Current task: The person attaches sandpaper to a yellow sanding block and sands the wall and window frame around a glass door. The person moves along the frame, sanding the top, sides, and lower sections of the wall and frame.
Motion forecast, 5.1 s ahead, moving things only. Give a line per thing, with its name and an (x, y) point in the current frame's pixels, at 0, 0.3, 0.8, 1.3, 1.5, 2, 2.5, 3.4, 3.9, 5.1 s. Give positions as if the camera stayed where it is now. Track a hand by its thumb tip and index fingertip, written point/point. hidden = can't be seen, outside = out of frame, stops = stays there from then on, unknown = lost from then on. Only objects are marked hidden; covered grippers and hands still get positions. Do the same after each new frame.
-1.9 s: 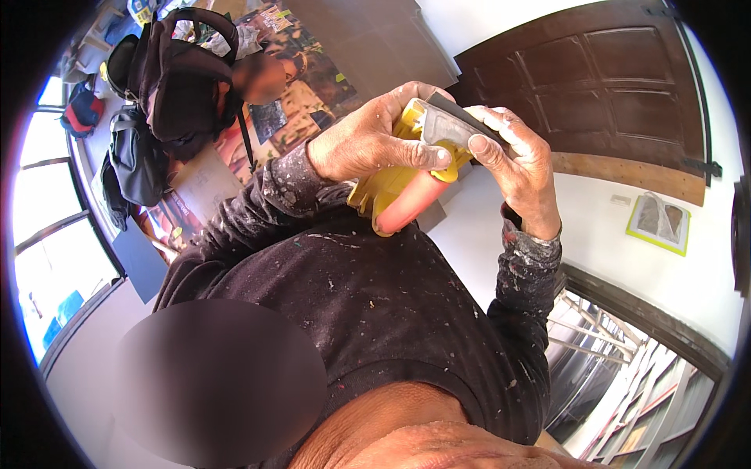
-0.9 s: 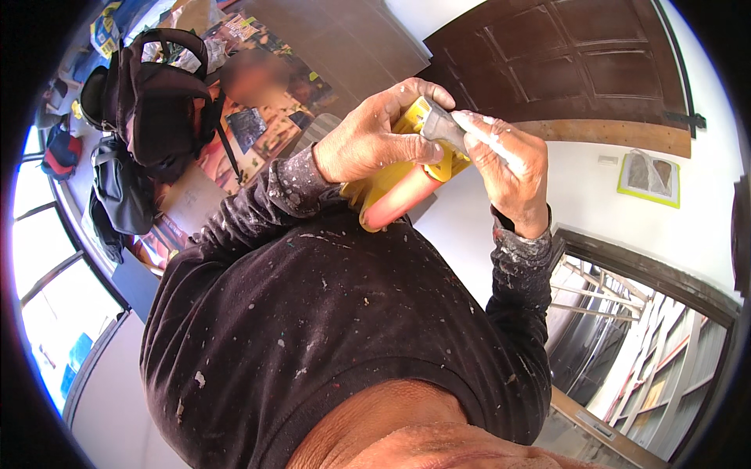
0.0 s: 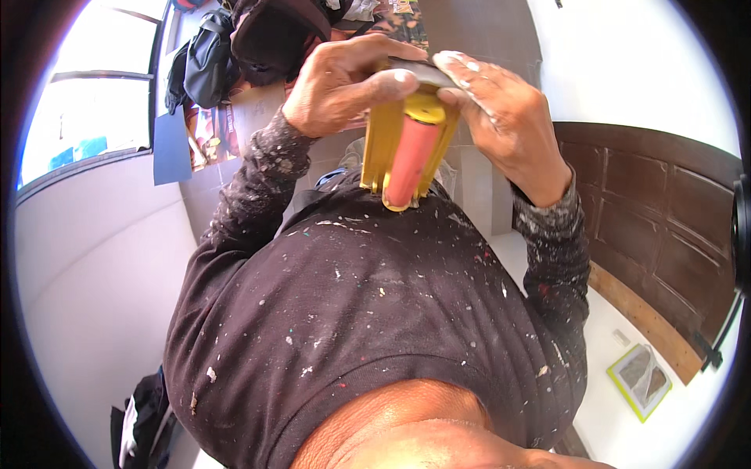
yellow sanding block with red handle: (410, 138) (380, 115) (378, 114) (359, 128) (353, 132) (413, 131) (368, 135) (472, 114) (455, 113) (459, 117)
gray sandpaper sheet: (420, 69) (392, 59) (354, 49) (344, 60) (333, 67) (334, 68) (335, 68) (488, 41) (460, 35) (474, 38)
paint-stained metal scraper blade: (357, 84) (357, 84) (357, 84) (357, 84) (357, 84) (357, 84) (369, 95) (510, 56) (501, 47) (474, 50)
left hand: (411, 79)/(418, 57) (357, 66)/(355, 46) (337, 62)/(331, 54) (329, 75)/(336, 44) (320, 85)/(337, 61) (391, 79)/(397, 49) (349, 85)/(346, 59) (477, 35)/(480, 20) (453, 50)/(464, 27) (471, 34)/(469, 30)
right hand: (456, 93)/(445, 60) (399, 77)/(382, 55) (381, 55)/(362, 24) (390, 88)/(412, 77) (389, 90)/(413, 79) (390, 85)/(413, 75) (391, 93)/(390, 95) (552, 75)/(539, 56) (535, 78)/(541, 44) (523, 77)/(511, 49)

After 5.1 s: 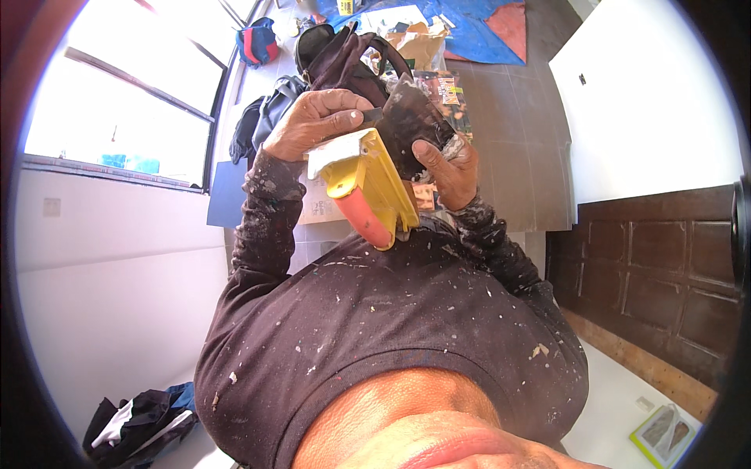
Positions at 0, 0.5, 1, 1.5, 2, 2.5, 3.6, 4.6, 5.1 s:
yellow sanding block with red handle: (366, 188) (369, 184) (370, 192) (374, 187) (377, 192) (381, 190) (387, 182) (370, 203) (376, 177)
gray sandpaper sheet: (371, 118) hidden hidden hidden hidden (399, 131) hidden hidden hidden
paint-stained metal scraper blade: (415, 127) (406, 106) (415, 109) (412, 102) (415, 108) (423, 106) (422, 105) (421, 154) (421, 154)
left hand: (360, 117)/(371, 113) (362, 127)/(358, 116) (362, 119)/(370, 118) (372, 114)/(372, 117) (377, 122)/(377, 132) (372, 120)/(379, 130) (380, 159)/(388, 144) (358, 205)/(364, 182) (333, 146)/(349, 136)
right hand: (420, 139)/(417, 117) (421, 129)/(420, 105) (427, 123)/(420, 107) (427, 122)/(422, 103) (430, 126)/(426, 115) (441, 129)/(444, 104) (470, 125)/(448, 128) (460, 134)/(453, 136) (398, 234)/(394, 173)

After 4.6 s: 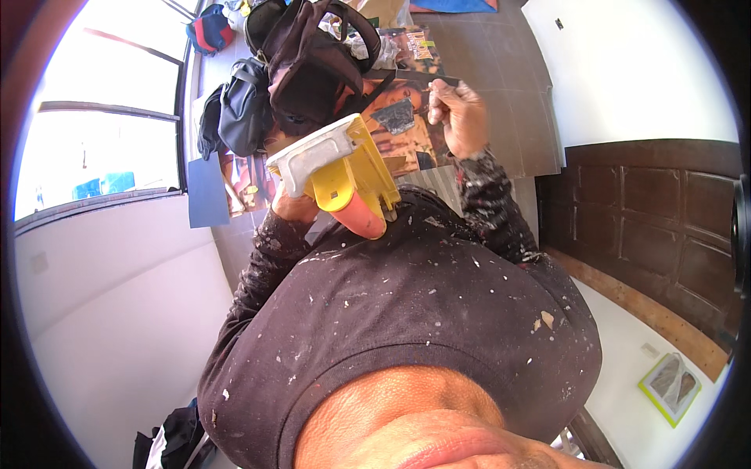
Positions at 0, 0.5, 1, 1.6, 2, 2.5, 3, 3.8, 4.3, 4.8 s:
yellow sanding block with red handle: (343, 178) (343, 151) (389, 96) (411, 122) (417, 121) (414, 153) (430, 189) (450, 188) (450, 195) (452, 203)
gray sandpaper sheet: hidden hidden (385, 24) (429, 51) (451, 90) (448, 123) (477, 195) (484, 188) (482, 194) (474, 191)
left hand: (331, 182)/(333, 158) (290, 129)/(307, 114) (321, 41)/(343, 19) (390, 57)/(399, 31) (406, 88)/(402, 87) (414, 131)/(414, 107) (449, 211)/(439, 160) (468, 187)/(462, 155) (466, 192)/(464, 168) (461, 198)/(458, 166)
right hand: (429, 92)/(422, 94) (375, 208)/(364, 142) (409, 129)/(398, 114) (424, 129)/(425, 99) (420, 141)/(429, 114) (457, 160)/(447, 120) (468, 218)/(470, 174) (495, 195)/(471, 180) (490, 184)/(462, 175) (481, 195)/(471, 188)

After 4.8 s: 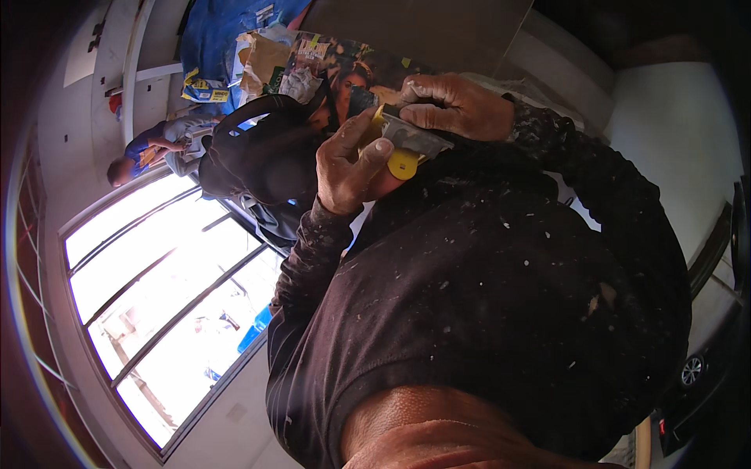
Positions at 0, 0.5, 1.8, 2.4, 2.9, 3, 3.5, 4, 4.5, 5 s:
yellow sanding block with red handle: (399, 149) (397, 143) (394, 149) (344, 146) (417, 129) (412, 131) (407, 132) (406, 127) (374, 94) (370, 121)
gray sandpaper sheet: (405, 117) (406, 112) (405, 115) hidden hidden hidden hidden hidden (342, 59) (349, 104)
left hand: (389, 143)/(380, 112) (386, 136)/(375, 107) (373, 134)/(376, 106) (325, 117)/(329, 96) (363, 98)/(383, 76) (363, 102)/(381, 80) (359, 104)/(357, 79) (354, 102)/(346, 74) (369, 95)/(342, 65) (279, 110)/(330, 63)
right hand: (406, 117)/(404, 117) (416, 120)/(402, 109) (428, 124)/(399, 112) (361, 99)/(334, 82) (398, 66)/(377, 65) (398, 66)/(379, 73) (382, 63)/(373, 60) (397, 72)/(391, 61) (392, 41)/(389, 49) (370, 171)/(365, 127)

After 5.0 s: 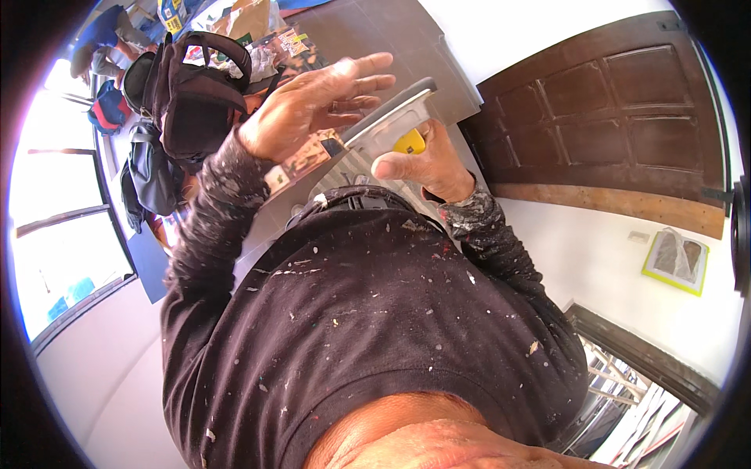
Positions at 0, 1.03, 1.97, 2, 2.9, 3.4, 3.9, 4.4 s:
yellow sanding block with red handle: (393, 131) (378, 172) (363, 161) (363, 160) (423, 193) (541, 172) (597, 175) (587, 142)
gray sandpaper sheet: (390, 108) hidden hidden hidden hidden (575, 178) (632, 175) hidden
left hand: (340, 62)/(388, 69) (385, 192)/(384, 163) (356, 121)/(390, 128) (354, 124)/(387, 129) (408, 110)/(446, 141) (607, 150)/(601, 157) (614, 145)/(607, 138) (636, 94)/(632, 121)
right hand: (375, 167)/(368, 132) (369, 237)/(373, 198) (344, 213)/(355, 159) (342, 215)/(353, 158) (404, 263)/(411, 192) (562, 223)/(563, 178) (651, 228)/(638, 201) (648, 166)/(625, 152)

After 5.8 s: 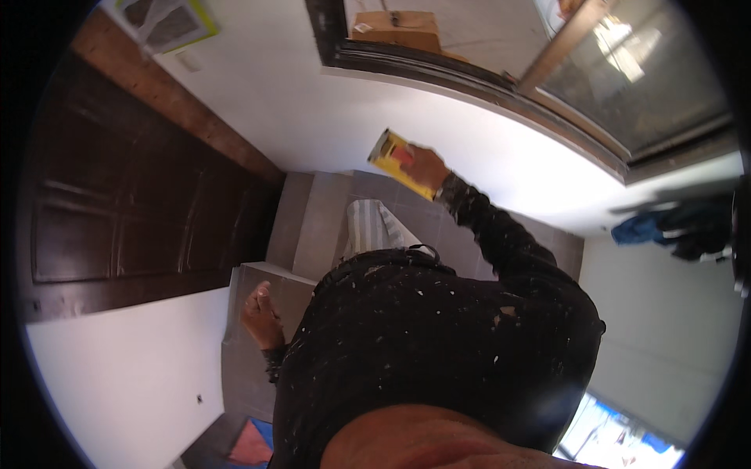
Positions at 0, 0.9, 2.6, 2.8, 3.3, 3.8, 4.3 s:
yellow sanding block with red handle: (401, 163) (467, 71) (465, 58) stops
left hand: (264, 290)/(268, 286) (298, 271)/(297, 267) (314, 202)/(314, 183) (313, 201)/(314, 186) (331, 200)/(335, 185) (322, 205)/(327, 188) (310, 223)/(316, 204)
right hand: (401, 163)/(406, 150) (462, 72)/(464, 49) unknown

